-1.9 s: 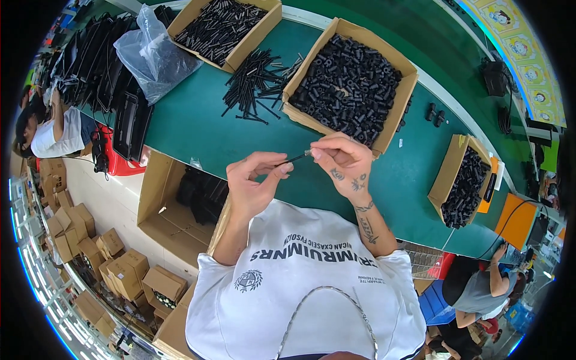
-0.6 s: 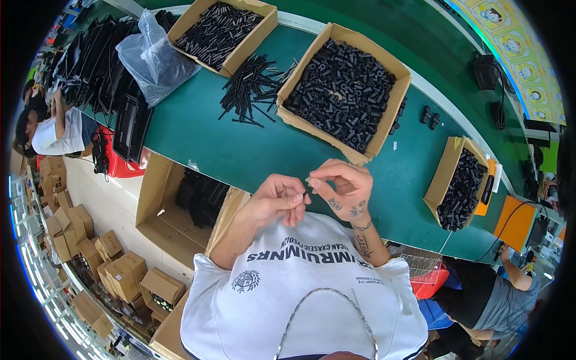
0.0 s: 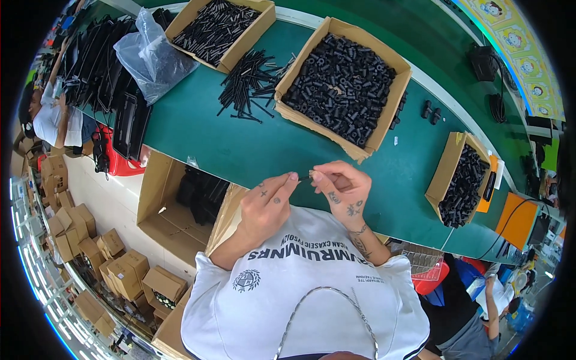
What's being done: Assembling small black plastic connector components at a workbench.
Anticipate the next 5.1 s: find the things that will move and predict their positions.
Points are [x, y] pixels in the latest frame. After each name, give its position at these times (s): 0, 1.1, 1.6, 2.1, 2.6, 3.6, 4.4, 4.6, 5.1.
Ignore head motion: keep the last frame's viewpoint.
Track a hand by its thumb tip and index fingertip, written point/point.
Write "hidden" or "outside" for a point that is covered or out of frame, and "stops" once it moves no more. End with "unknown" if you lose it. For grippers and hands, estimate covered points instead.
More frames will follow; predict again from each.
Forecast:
thin black rod: [301, 179] [308, 197] [309, 194] [308, 189] [303, 191] [300, 178] [311, 175] [314, 179] [303, 175]
thin black rod: hidden hidden [245, 115] [253, 139] [281, 170] [297, 175] stops
thin black rod: hidden hidden hidden [269, 151] [302, 169] stops
small metal spring: [311, 175] [320, 190] hidden hidden hidden hidden hidden hidden hidden
left hand: [286, 185]/[295, 177] [317, 196]/[317, 185] [253, 122]/[254, 113] [254, 137]/[247, 122] [277, 175]/[269, 173] [294, 177]/[292, 172] [295, 179]/[301, 178] [297, 178]/[301, 172] [292, 177]/[297, 173]
right hand: [314, 176]/[315, 167] [323, 189]/[322, 179] [320, 183]/[314, 177] [320, 180]/[315, 172] [316, 182]/[314, 176] [307, 181]/[305, 175] [316, 181]/[320, 160] [302, 185]/[310, 164] [310, 182]/[310, 163]

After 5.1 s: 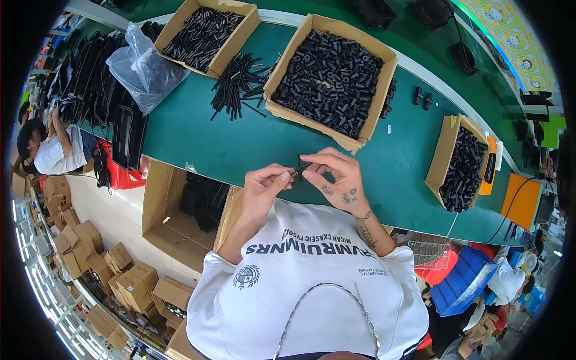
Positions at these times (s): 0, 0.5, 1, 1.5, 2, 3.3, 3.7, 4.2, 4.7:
thin black rod: [299, 163] [299, 163] [299, 163] [299, 163] [302, 162] [316, 171] [302, 161] stops
small metal spring: hidden hidden hidden hidden hidden [234, 77] [267, 141] [293, 165] [294, 161]
left hand: [288, 174]/[293, 169] [294, 173]/[293, 157] [282, 171]/[284, 166] [189, 24]/[184, 25] [186, 13]/[180, 14] [234, 78]/[235, 73] [260, 138]/[263, 133] [284, 161]/[281, 155] [307, 166]/[308, 162]
right hand: [305, 177]/[304, 157] [315, 175]/[312, 170] [309, 172]/[306, 164] [293, 179]/[295, 170] [301, 179]/[303, 170] [318, 173]/[314, 166] [305, 169]/[306, 161] [303, 176]/[303, 167] [311, 170]/[311, 163]

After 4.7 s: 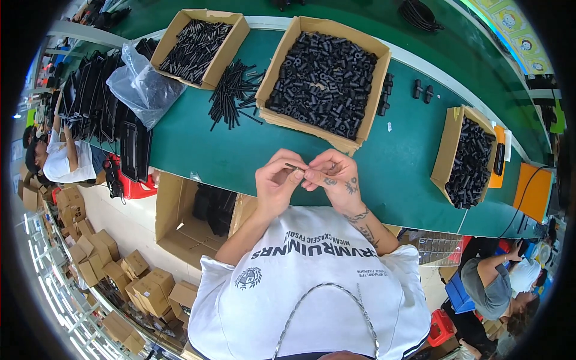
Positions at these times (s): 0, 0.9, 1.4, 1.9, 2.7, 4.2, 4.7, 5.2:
black plastic case: [287, 3] [287, 3] [287, 3] [287, 3] [279, 6] [336, 180] stops
thin black rod: [297, 168] [297, 161] [198, 52] hidden hidden hidden hidden hidden
left hand: [304, 170]/[305, 166] [306, 167]/[307, 159] [195, 44]/[197, 42] [180, 31]/[173, 33] [256, 19]/outside [375, 158]/[380, 176] [376, 172]/[371, 187] [354, 200]/[358, 185]
right hand: [308, 174]/[309, 167] [317, 166]/[312, 162] [308, 177]/[303, 177] [356, 166]/[353, 164] [412, 164]/[416, 161] [370, 207]/[379, 186] [376, 212]/[382, 191] [391, 205]/[392, 189]

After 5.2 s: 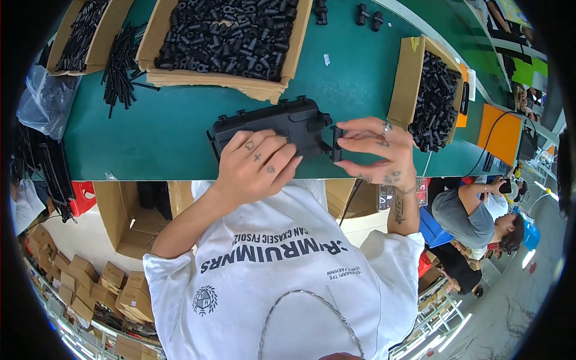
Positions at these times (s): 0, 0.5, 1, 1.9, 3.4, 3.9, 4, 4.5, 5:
black plastic case: [270, 135] [270, 135] [269, 135] [268, 134] outside hidden hidden hidden hidden
left hand: [293, 159]/[295, 140] [292, 161]/[297, 125] [293, 161]/[298, 127] [292, 161]/[299, 126] [195, 130]/[190, 133] [207, 134]/[202, 138] [206, 134]/[201, 137] [205, 118]/[200, 118] [132, 42]/[132, 31]
right hand: [344, 159]/[342, 140] [345, 153]/[339, 132] [343, 155]/[340, 133] [347, 146]/[328, 135] outside outside outside outside [171, 7]/[166, 0]

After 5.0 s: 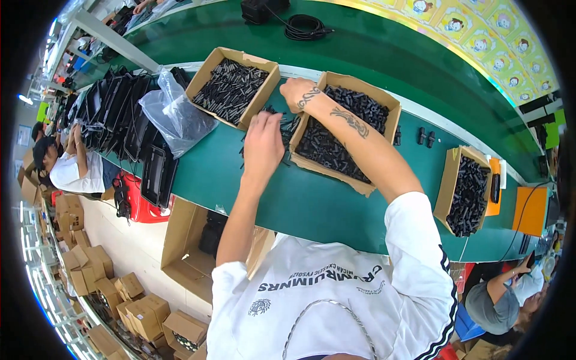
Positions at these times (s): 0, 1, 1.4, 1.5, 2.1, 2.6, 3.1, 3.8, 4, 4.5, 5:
thin black rod: hidden hidden hidden [267, 121] [270, 142] [276, 149] [302, 176] [309, 173] [311, 177] [324, 185] [321, 193]
thin black rod: hidden hidden hidden [269, 116] [268, 137] [270, 143] [283, 168] [292, 168] [302, 172] [287, 176] [294, 177]
small metal spring: hidden hidden hidden hidden hidden [289, 97] [318, 144] [318, 171] [309, 175] [316, 185] [314, 192]
left hand: [277, 125]/[280, 117] [270, 120]/[273, 103] [273, 114]/[271, 103] [272, 123]/[264, 115] [266, 148]/[269, 137] [270, 151]/[274, 144] [282, 170]/[286, 166] [291, 170]/[293, 168] [300, 175]/[303, 171] [292, 179]/[291, 176] [289, 177]/[295, 171]
right hand: [297, 105]/[291, 96] [295, 109]/[292, 115] [300, 111]/[298, 114] [300, 110]/[297, 112] [301, 106]/[299, 101] [298, 97]/[291, 95] [328, 143]/[323, 137] [328, 174]/[326, 166] [313, 185]/[312, 175] [327, 192]/[328, 182] [326, 202]/[327, 190]

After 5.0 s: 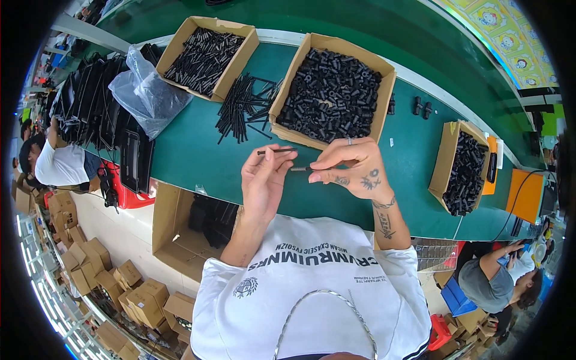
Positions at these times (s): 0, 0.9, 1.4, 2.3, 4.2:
thin black rod: [306, 169] [301, 175] [309, 182] [309, 186] hidden
thin black rod: [275, 151] [298, 150] [308, 159] [314, 161] hidden
small metal spring: [298, 169] [299, 175] [306, 181] [307, 184] hidden
left hand: [270, 151]/[276, 144] [290, 161]/[292, 150] [296, 167]/[299, 160] [299, 166]/[301, 158] [199, 82]/[200, 78]
right hand: [313, 180]/[313, 166] [303, 183]/[306, 171] [338, 153]/[335, 143] [329, 174]/[328, 137] [334, 158]/[334, 151]

